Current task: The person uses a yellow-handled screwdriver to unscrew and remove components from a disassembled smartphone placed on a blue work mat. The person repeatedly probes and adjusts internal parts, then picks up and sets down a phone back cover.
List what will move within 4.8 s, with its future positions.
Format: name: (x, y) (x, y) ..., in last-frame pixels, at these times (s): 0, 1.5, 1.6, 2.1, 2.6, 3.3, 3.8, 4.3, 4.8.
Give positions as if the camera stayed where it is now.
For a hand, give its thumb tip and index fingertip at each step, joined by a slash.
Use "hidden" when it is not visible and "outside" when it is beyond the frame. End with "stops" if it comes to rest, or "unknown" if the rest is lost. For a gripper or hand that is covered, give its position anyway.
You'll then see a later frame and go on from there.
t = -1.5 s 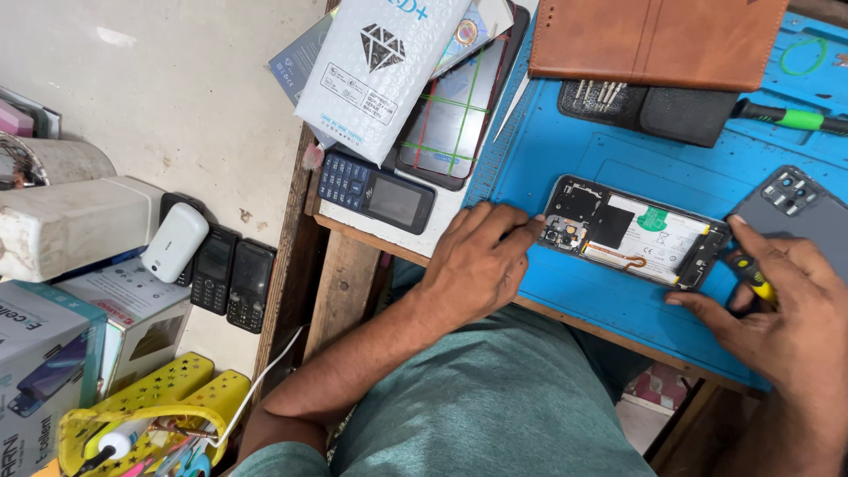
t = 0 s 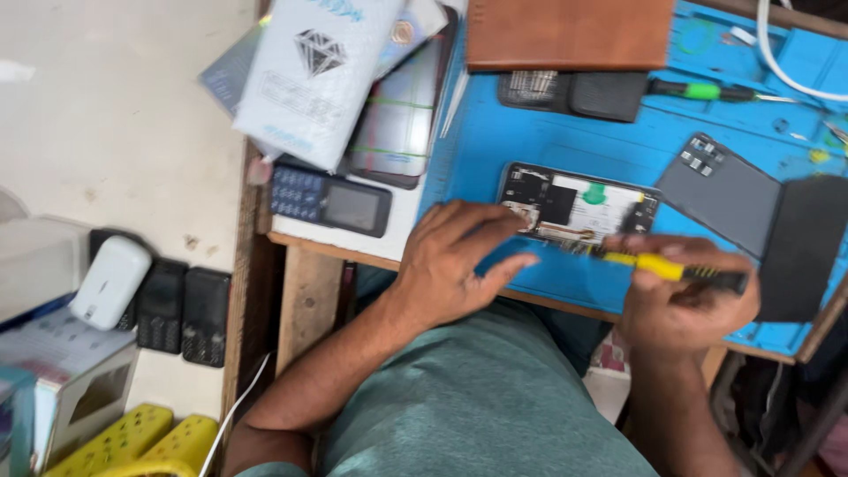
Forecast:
yellow-handled screwdriver: (659, 266) (691, 338) (687, 334) (682, 330) (795, 304) (812, 352) (804, 309) (839, 348) outside
phone back cover: (719, 193) (719, 193) (719, 193) (719, 193) (719, 193) (719, 193) (749, 194) outside (807, 67)
black card with gold tiger print: (802, 248) (802, 248) (802, 248) (802, 248) (802, 248) (802, 248) (809, 242) outside outside
left hand: (526, 263)/(519, 226) (580, 289)/(579, 281) (581, 288)/(579, 280) (579, 295)/(586, 286) (623, 154)/(629, 151) (655, 164)/(687, 123) (663, 202)/(728, 147) (761, 67)/(759, 54) outside
right hand: (646, 266)/(673, 253) (680, 337)/(704, 326) (674, 333)/(698, 323) (669, 330)/(691, 315) (801, 311)/(817, 301) outside (737, 280)/(824, 272) (830, 318)/(838, 316) outside

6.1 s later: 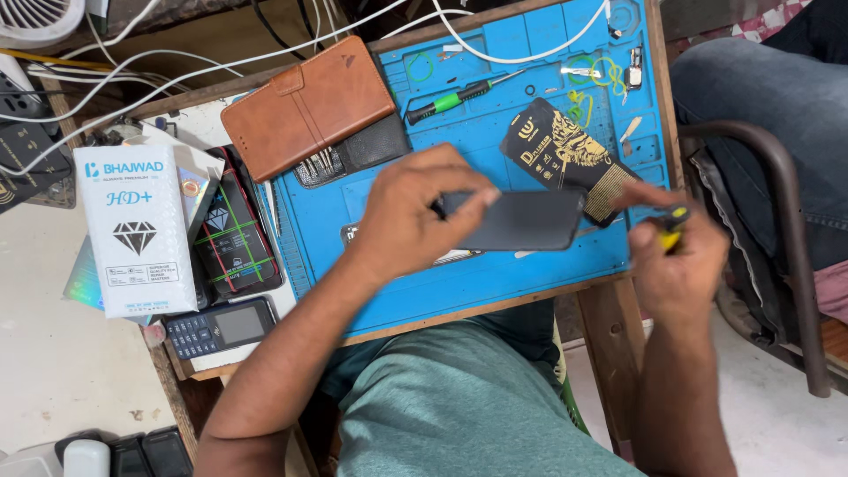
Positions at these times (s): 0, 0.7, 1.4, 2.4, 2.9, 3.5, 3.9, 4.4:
yellow-handled screwdriver: (670, 229) (603, 298) (592, 305) (592, 281) (590, 278) (588, 301) (587, 320) (691, 225)
phone back cover: (510, 220) (529, 301) (513, 312) (511, 228) (507, 239) (554, 316) (498, 246) (646, 129)
left hand: (489, 201)/(490, 192) (483, 267)/(493, 264) (503, 264)/(490, 261) (462, 208)/(470, 227) (446, 235)/(451, 249) (447, 409)/(442, 310) (473, 313)/(427, 198) (423, 267)/(401, 208)
right hand: (619, 220)/(627, 194) (552, 292)/(556, 278) (546, 302)/(551, 293) (547, 268)/(566, 274) (551, 273)/(565, 269) (634, 283)/(638, 276) (564, 266)/(562, 263) (662, 204)/(681, 199)

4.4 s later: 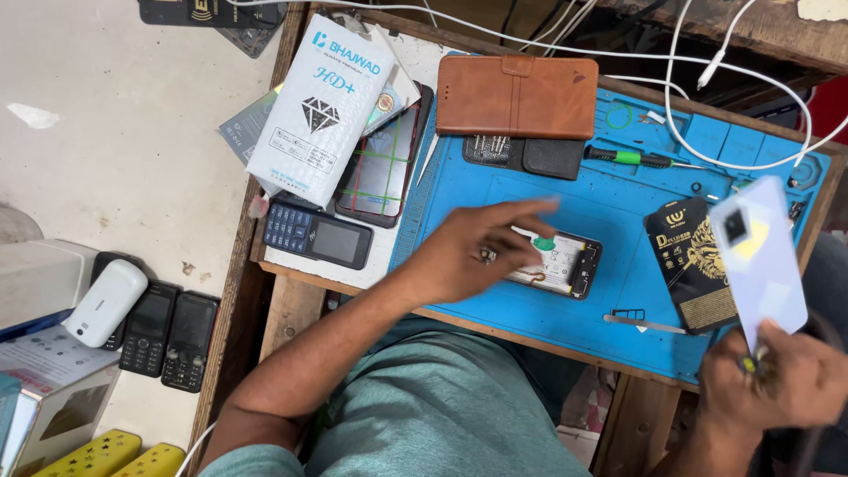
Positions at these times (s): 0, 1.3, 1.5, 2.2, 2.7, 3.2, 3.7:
yellow-handled screwdriver: (753, 363) (677, 301) (670, 294) (665, 295) (658, 296) stops
phone back cover: (759, 262) (693, 237) stops
left hand: (530, 264)/(542, 204) (585, 304)/(590, 283) (579, 298)/(585, 275) (579, 293)/(579, 271) stops
right hand: (736, 332)/(754, 337) (662, 303)/(680, 291) (643, 296)/(674, 275) (639, 295)/(660, 287) (636, 291)/(651, 286) stops

